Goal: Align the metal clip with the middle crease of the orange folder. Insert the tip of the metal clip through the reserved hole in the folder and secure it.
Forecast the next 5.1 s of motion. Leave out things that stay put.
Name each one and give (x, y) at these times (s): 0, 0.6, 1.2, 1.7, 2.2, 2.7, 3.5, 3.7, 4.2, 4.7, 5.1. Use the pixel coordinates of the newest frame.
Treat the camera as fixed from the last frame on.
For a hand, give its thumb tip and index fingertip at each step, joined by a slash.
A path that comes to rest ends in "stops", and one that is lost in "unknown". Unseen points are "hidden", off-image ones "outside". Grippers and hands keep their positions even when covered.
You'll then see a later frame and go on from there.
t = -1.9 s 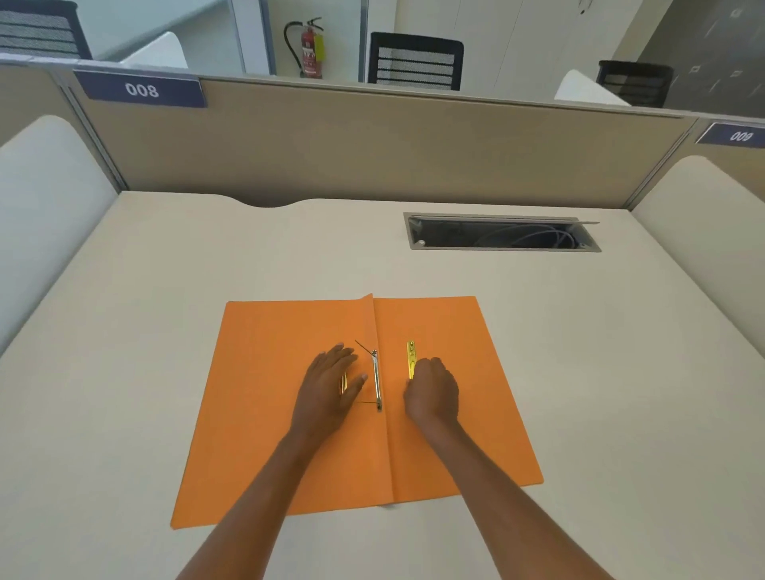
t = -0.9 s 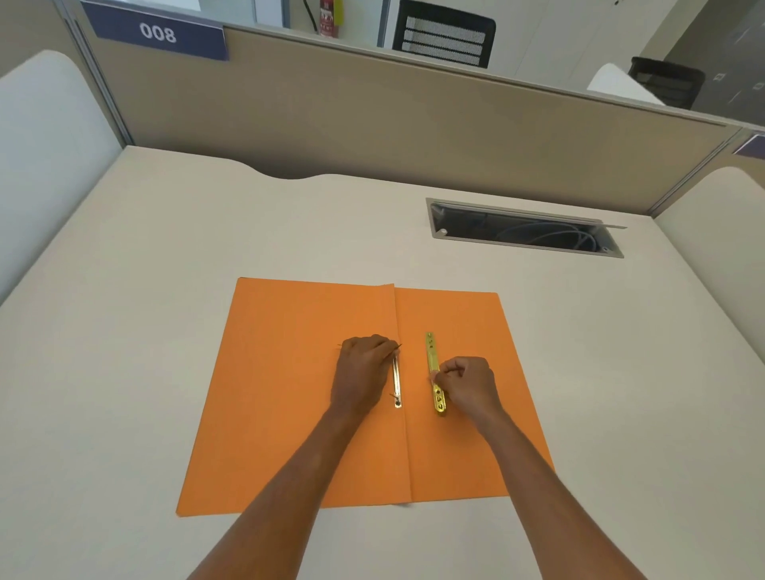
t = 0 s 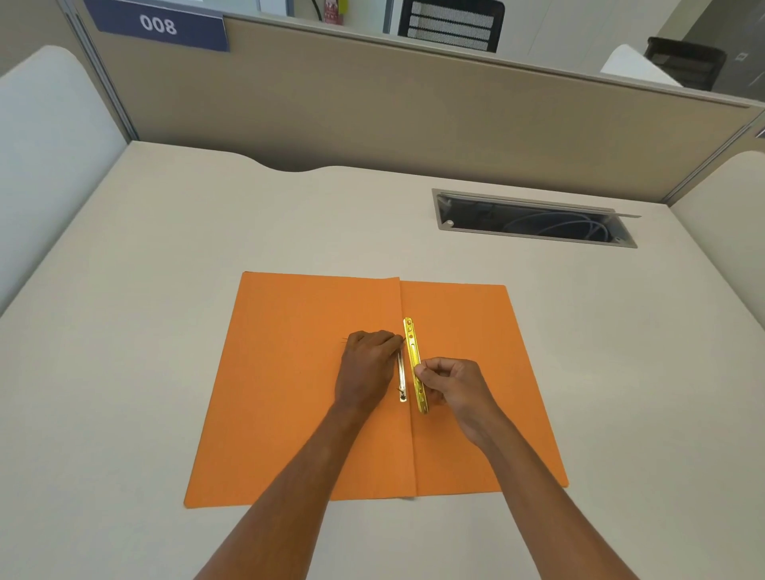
left hand: (394, 349)/(400, 346) (395, 349)/(399, 349) (362, 371)/(372, 355) (400, 391)/(405, 388) (398, 396)/(408, 402) (398, 391)/(412, 391) (393, 410)/(393, 388) (398, 411)/(395, 382) (407, 412)/(397, 370) stops
right hand: (415, 369)/(410, 373) (411, 372)/(406, 375) (407, 373)/(407, 378) (406, 368)/(407, 374) (404, 364)/(406, 368) (401, 367)/(404, 371) (400, 373)/(411, 383) (400, 374)/(418, 376) (397, 377)/(418, 383) (397, 379)/(420, 384) (401, 368)/(418, 374)

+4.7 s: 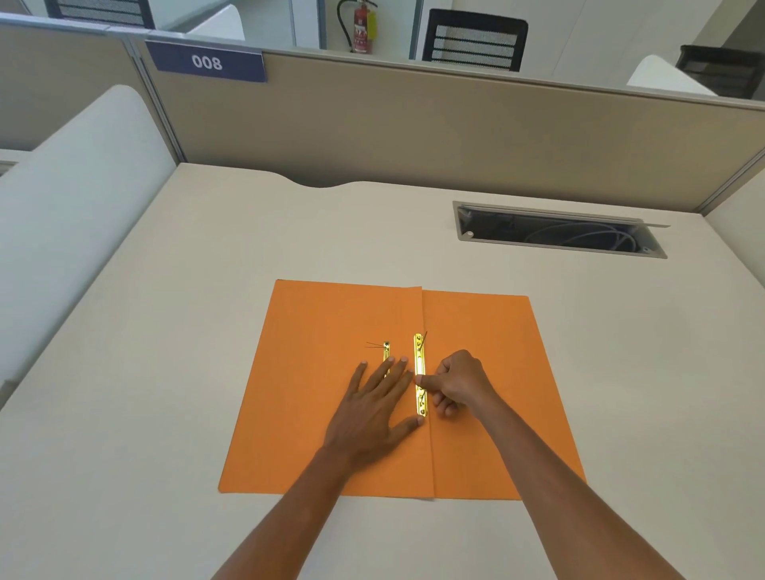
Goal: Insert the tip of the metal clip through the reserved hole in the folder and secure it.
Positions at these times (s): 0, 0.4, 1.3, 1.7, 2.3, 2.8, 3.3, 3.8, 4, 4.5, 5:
right hand: (413, 382)/(436, 388) (418, 372)/(435, 378) (425, 346)/(424, 350) (427, 341)/(430, 342) (423, 334)/(422, 339) (415, 339)/(419, 336) (428, 316)/(440, 326) (435, 407)/(426, 411) (439, 408)/(424, 409) (428, 410)/(422, 417) (426, 424)/(421, 431)

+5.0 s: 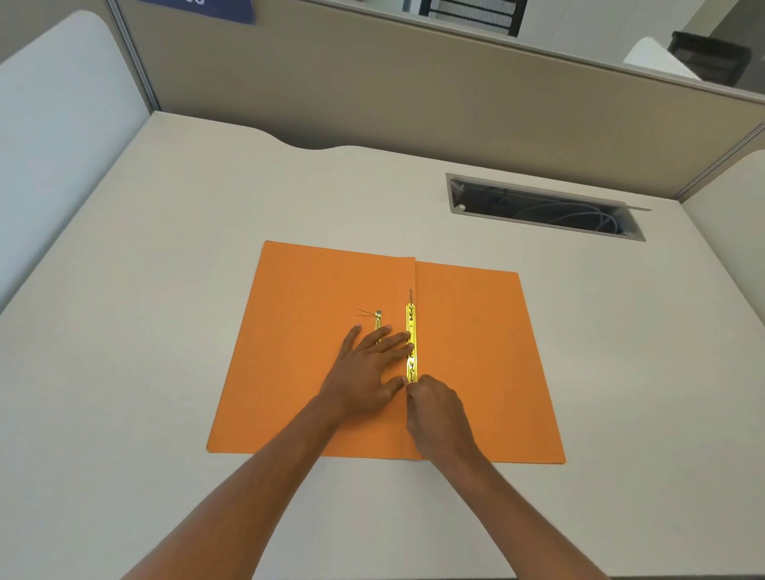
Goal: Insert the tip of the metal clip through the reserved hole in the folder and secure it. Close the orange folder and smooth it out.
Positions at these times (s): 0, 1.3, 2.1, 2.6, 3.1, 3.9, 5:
orange folder: (390, 350) (390, 350) (401, 357) (478, 358) (473, 353) (456, 362) (428, 302)
left hand: (404, 375)/(412, 342) (284, 390)/(212, 381) (240, 394)/(232, 383) (490, 363)/(475, 313) (592, 380)/(553, 337) (425, 356)/(403, 348) (378, 294)/(379, 285)
right hand: (416, 391)/(411, 397) (441, 370)/(448, 340) (440, 370)/(451, 337) (446, 368)/(456, 336) (528, 345)/(501, 344) (524, 365)/(535, 368) (518, 299)/(507, 303)

